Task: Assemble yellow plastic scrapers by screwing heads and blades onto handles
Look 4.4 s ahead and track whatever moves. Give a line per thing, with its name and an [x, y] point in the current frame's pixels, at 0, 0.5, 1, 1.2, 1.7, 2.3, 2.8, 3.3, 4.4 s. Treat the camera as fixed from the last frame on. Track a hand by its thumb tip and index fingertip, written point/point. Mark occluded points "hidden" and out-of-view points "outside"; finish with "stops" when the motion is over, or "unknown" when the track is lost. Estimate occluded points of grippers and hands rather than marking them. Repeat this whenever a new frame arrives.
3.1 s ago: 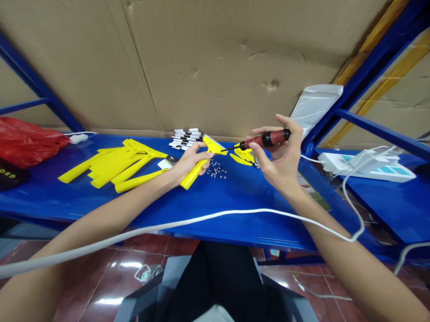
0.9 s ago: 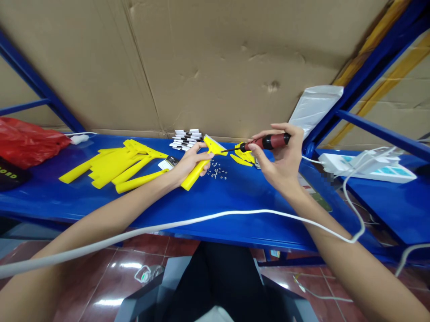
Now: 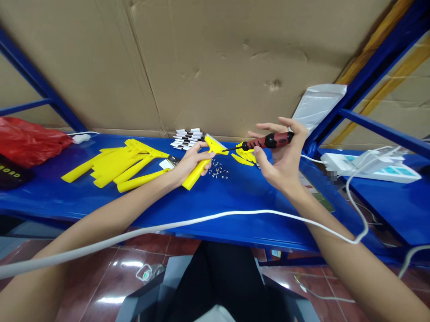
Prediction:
right hand: [249, 152]/[276, 124] [252, 151]/[278, 124] [251, 150]/[275, 126] [249, 151]/[273, 126] [251, 151]/[278, 123] [248, 150]/[270, 128] [247, 152]/[270, 127] [246, 153]/[268, 129] [247, 151]/[267, 134]

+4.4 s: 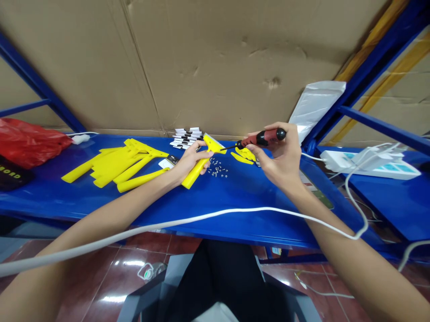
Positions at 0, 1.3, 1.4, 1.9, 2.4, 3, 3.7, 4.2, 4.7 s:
yellow plastic scraper: [202, 163] [196, 147] [196, 147] [197, 149] stops
left hand: [216, 153]/[208, 146] [205, 141]/[199, 130] [205, 142]/[199, 131] [208, 143]/[202, 133] stops
right hand: [246, 149]/[266, 132] [256, 138]/[269, 128] [251, 140]/[265, 130] [244, 144]/[259, 135] [248, 142]/[263, 132] [246, 143]/[262, 132] stops

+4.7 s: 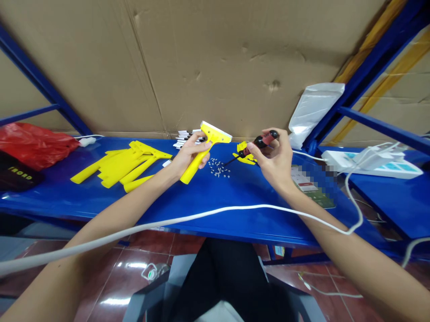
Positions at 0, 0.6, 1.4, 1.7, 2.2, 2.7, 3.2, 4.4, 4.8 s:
yellow plastic scraper: [202, 152] [201, 152] [201, 153] [201, 152] [201, 154] [200, 153] [199, 153] [203, 157] [204, 161]
red and black screwdriver: [254, 146] [252, 146] [248, 149] [248, 149] [246, 150] [245, 150] [248, 148] [263, 139] [265, 138]
left hand: [213, 145]/[207, 137] [213, 145]/[206, 137] [213, 144]/[206, 136] [212, 143]/[207, 135] [212, 142]/[206, 138] [210, 141]/[204, 137] [209, 142]/[204, 136] [214, 148]/[210, 143] [218, 153]/[215, 148]
right hand: [247, 146]/[261, 135] [244, 148]/[261, 139] [241, 150]/[258, 143] [240, 151]/[257, 143] [236, 153]/[254, 145] [236, 152]/[254, 145] [239, 152]/[257, 143] [271, 129]/[276, 139] [272, 129]/[278, 137]

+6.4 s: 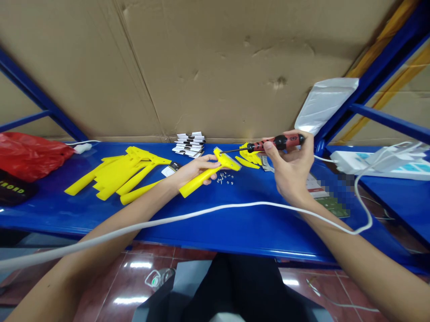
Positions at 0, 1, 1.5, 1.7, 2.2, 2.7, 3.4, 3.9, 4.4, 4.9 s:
red and black screwdriver: [270, 144] [265, 148] [266, 152] [273, 151] [271, 148] [270, 148] [265, 148] [264, 150] [263, 148] [256, 135]
left hand: [222, 165]/[222, 160] [221, 164]/[220, 159] [224, 166]/[218, 159] [227, 166]/[220, 159] [224, 162]/[218, 155] [223, 161]/[216, 154] [221, 158]/[211, 151] [220, 158]/[211, 151] [220, 156]/[209, 149] [217, 156]/[208, 150]
right hand: [265, 143]/[286, 137] [255, 150]/[280, 140] [252, 162]/[280, 142] [258, 158]/[289, 138] [256, 158]/[290, 129] [257, 158]/[290, 127] [255, 155]/[276, 140] [254, 155]/[274, 144] [250, 158]/[277, 140] [244, 140]/[270, 122]

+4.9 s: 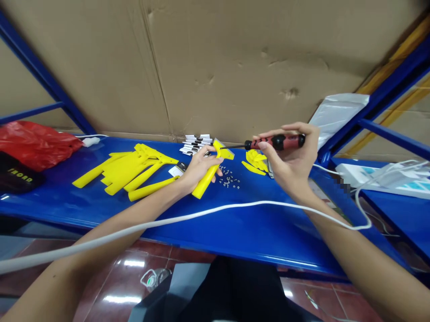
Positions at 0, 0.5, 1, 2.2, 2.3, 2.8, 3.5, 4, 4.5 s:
red and black screwdriver: [270, 142] [278, 149] [275, 151] [277, 147] [275, 146] [268, 148] stops
right hand: [258, 146]/[285, 130] [267, 153]/[289, 140] [263, 154]/[289, 144] [271, 147]/[287, 140] [269, 151]/[285, 139] [262, 149]/[274, 144] [262, 152]/[275, 143] [261, 155]/[278, 138] [260, 152]/[275, 144]

